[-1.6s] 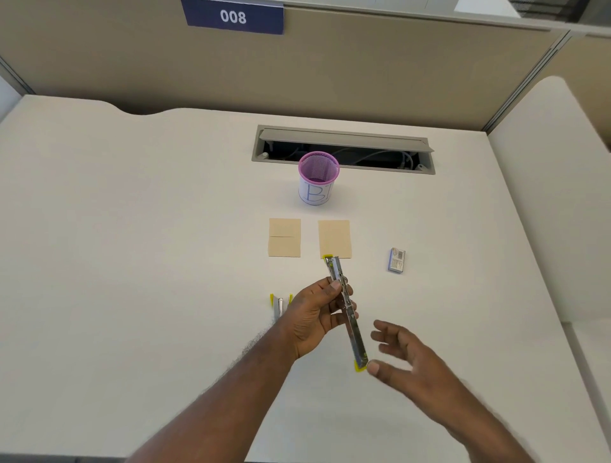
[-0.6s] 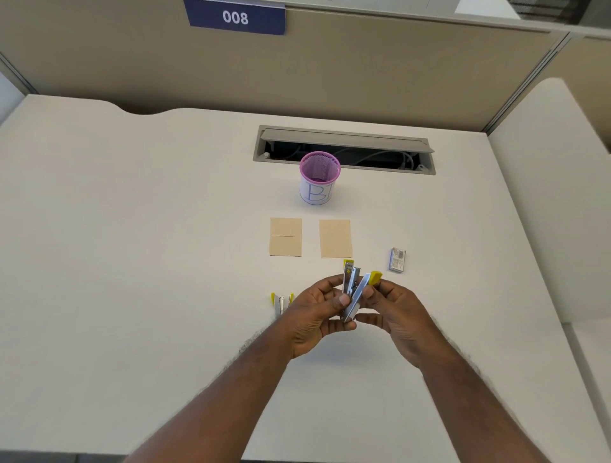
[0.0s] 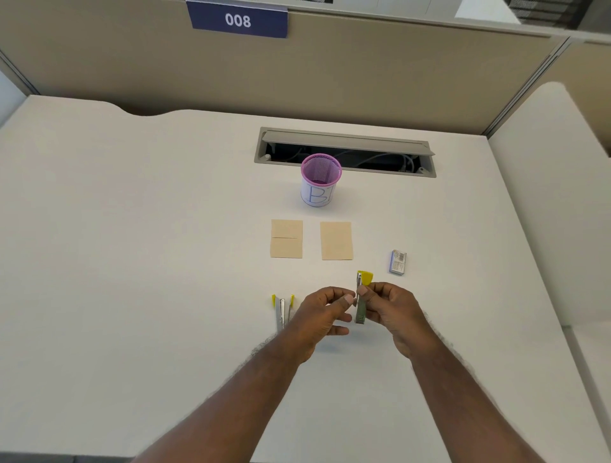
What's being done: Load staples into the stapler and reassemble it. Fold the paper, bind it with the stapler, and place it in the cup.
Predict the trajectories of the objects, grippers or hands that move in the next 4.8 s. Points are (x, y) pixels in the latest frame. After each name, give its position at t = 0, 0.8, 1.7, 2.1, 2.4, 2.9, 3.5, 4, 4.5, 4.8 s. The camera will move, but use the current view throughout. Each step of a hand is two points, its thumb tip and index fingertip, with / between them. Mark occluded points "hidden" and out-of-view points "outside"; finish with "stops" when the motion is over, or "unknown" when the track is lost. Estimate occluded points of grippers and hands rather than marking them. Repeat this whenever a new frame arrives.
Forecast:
metal stapler with yellow tips: (362, 297) (358, 305) (362, 294) (363, 297) (361, 299) (361, 298) (365, 304) (353, 311) (340, 310) (342, 311)
left hand: (351, 296)/(355, 297) (355, 294)/(363, 299) (357, 286)/(358, 284) (360, 292)/(360, 282) (357, 293)/(359, 283) (360, 292)/(360, 284) (345, 290)/(348, 282) (312, 264)/(320, 255) (329, 258)/(328, 241) (335, 259)/(330, 242)
right hand: (358, 289)/(358, 294) (349, 294)/(354, 301) (358, 286)/(358, 285) (356, 294)/(357, 287) (356, 299)/(356, 290) (358, 298)/(359, 291) (358, 299)/(370, 286) (346, 312)/(358, 292) (333, 311)/(348, 291) (335, 300)/(356, 288)

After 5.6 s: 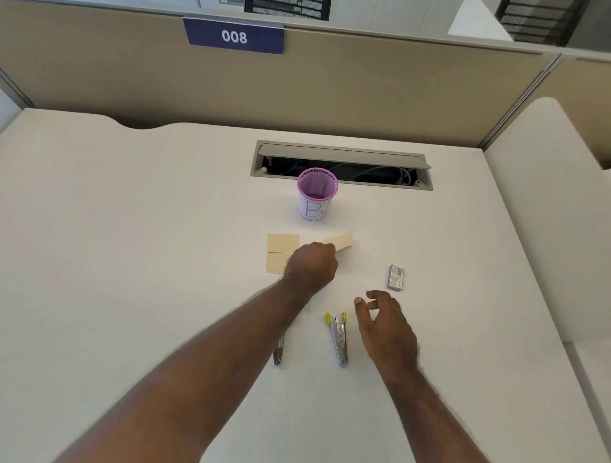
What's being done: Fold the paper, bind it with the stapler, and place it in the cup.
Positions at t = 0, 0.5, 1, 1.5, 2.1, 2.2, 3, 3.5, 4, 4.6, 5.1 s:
metal stapler with yellow tips: (339, 338) (339, 338) (339, 338) (339, 338) (339, 338) (339, 338) (339, 338) (339, 338) (339, 338) (352, 320) (369, 281)
tan paper sheet: (337, 243) (348, 247) (338, 272) (343, 281) (336, 277) (337, 278) (335, 289) (344, 272) (308, 261) (308, 262) (322, 265)
left hand: (326, 254)/(323, 260) (327, 268)/(335, 269) (320, 258)/(329, 252) (324, 251)/(337, 259) (329, 272)/(333, 253) (329, 273)/(333, 255) (331, 263)/(335, 266) (334, 262)/(337, 257) (297, 260)/(301, 249) (298, 261)/(299, 245) (312, 260)/(316, 244)
right hand: (361, 298)/(368, 292) (354, 255)/(351, 249) (352, 265)/(347, 254) (369, 273)/(353, 261) (356, 263)/(351, 257) (356, 266)/(352, 260) (349, 281)/(350, 274) (362, 262)/(359, 264) (331, 324)/(350, 307) (350, 313)/(350, 302) (358, 277)/(347, 269)

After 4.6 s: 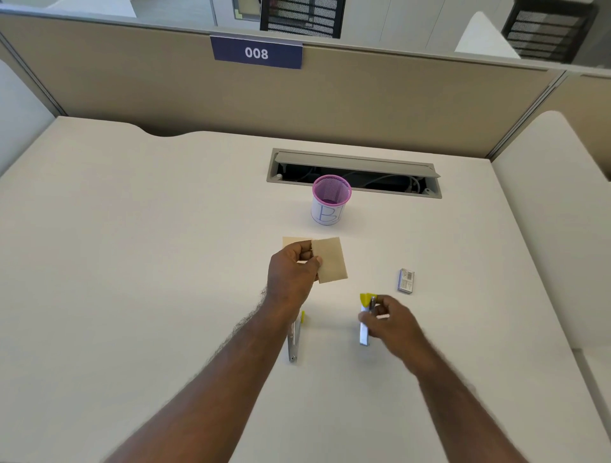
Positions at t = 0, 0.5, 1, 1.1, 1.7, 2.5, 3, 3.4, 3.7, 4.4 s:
metal stapler with yellow tips: (366, 319) (384, 279) (383, 284) (382, 285) (380, 287) (380, 288) (390, 290) (363, 330) (354, 332) (358, 355)
tan paper sheet: (329, 260) (343, 262) (347, 269) (350, 272) (356, 281) (360, 283) (334, 266) (324, 254) (325, 248) (342, 230)
left hand: (315, 261)/(316, 246) (329, 260)/(332, 245) (334, 262)/(339, 249) (337, 266)/(343, 252) (342, 276)/(352, 263) (345, 278)/(354, 267) (319, 271)/(325, 247) (314, 261)/(317, 247) (314, 251)/(317, 245) (326, 230)/(329, 218)
right hand: (363, 313)/(363, 302) (373, 276)/(363, 268) (367, 284)/(359, 275) (366, 285)/(357, 279) (363, 286)/(360, 289) (363, 286)/(360, 288) (373, 279)/(375, 280) (352, 315)/(367, 316) (345, 312)/(365, 314) (362, 232)/(356, 221)

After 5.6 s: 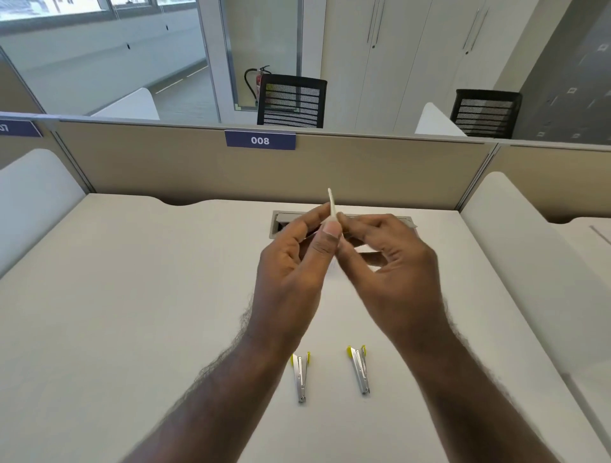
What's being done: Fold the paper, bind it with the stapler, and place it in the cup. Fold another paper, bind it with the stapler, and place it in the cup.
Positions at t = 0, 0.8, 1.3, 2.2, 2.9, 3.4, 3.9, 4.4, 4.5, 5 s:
tan paper sheet: (333, 210) (350, 221) (346, 233) (327, 262) (343, 275) (331, 237) (323, 243) (320, 246) stops
left hand: (329, 226)/(338, 211) (333, 219)/(346, 212) (336, 230)/(348, 227) (317, 260)/(328, 249) (281, 300)/(274, 283) (282, 312)/(275, 299) (280, 308)/(274, 293) (279, 308)/(274, 293) (279, 308)/(274, 292) (269, 321)/(267, 304)
right hand: (333, 239)/(330, 217) (364, 217)/(354, 217) (357, 231)/(348, 225) (344, 263)/(352, 242) (359, 278)/(353, 272) (344, 234)/(341, 233) (330, 234)/(331, 236) (329, 237)/(332, 245) (332, 236)/(334, 244) (336, 302)/(331, 302)

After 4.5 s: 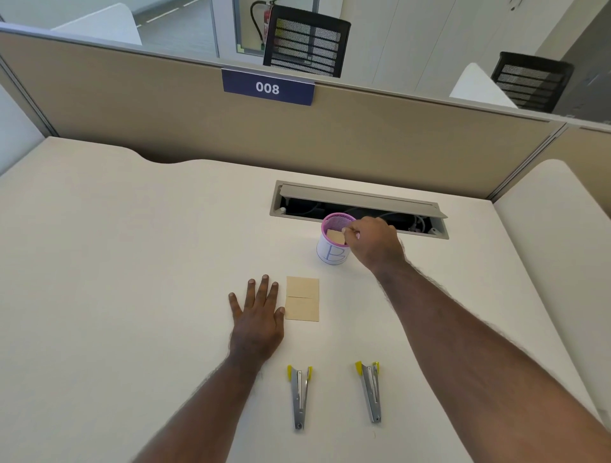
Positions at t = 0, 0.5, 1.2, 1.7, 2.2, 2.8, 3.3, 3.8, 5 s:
metal stapler with yellow tips: (299, 396) (299, 396) (300, 391) (303, 399) (304, 403) (308, 400) (309, 366) (301, 422) (299, 430)
left hand: (277, 307)/(273, 284) (265, 325)/(264, 301) (290, 403)/(299, 384) (296, 385)/(301, 383) (301, 387)/(305, 386) (301, 384)/(305, 384) (256, 358)/(265, 362) (300, 400)/(324, 402) (301, 386)/(318, 380)
right hand: (352, 225)/(352, 235) (352, 314)/(346, 313) (294, 407)/(298, 400) (305, 392)/(313, 387) (306, 393)/(308, 392) (312, 394)/(317, 398) (339, 357)/(352, 331) (306, 383)/(308, 329) (304, 404)/(301, 394)

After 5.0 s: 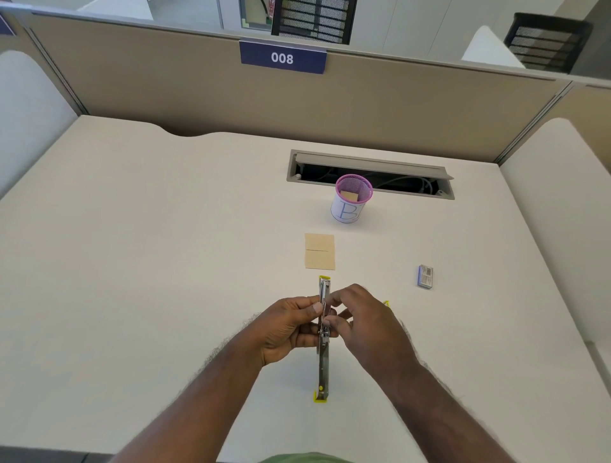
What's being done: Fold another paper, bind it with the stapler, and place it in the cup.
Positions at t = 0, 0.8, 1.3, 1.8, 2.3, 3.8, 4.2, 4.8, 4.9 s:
metal stapler with yellow tips: (324, 338) (334, 332) (329, 332) (332, 335) (329, 336) (332, 349) (334, 345) (334, 350) (336, 351)
left hand: (325, 305)/(338, 304) (335, 301)/(347, 299) (331, 303)/(345, 301) (332, 304)/(346, 303) (330, 305)/(343, 303) (334, 326)/(345, 324) (338, 319)/(347, 321) stops
right hand: (327, 317)/(325, 308) (343, 307)/(339, 302) (346, 308)/(337, 300) (342, 302)/(332, 287) (338, 314)/(327, 306) (332, 326)/(343, 330) (337, 322)/(343, 324) (341, 329)/(349, 331) (342, 330)/(349, 331)

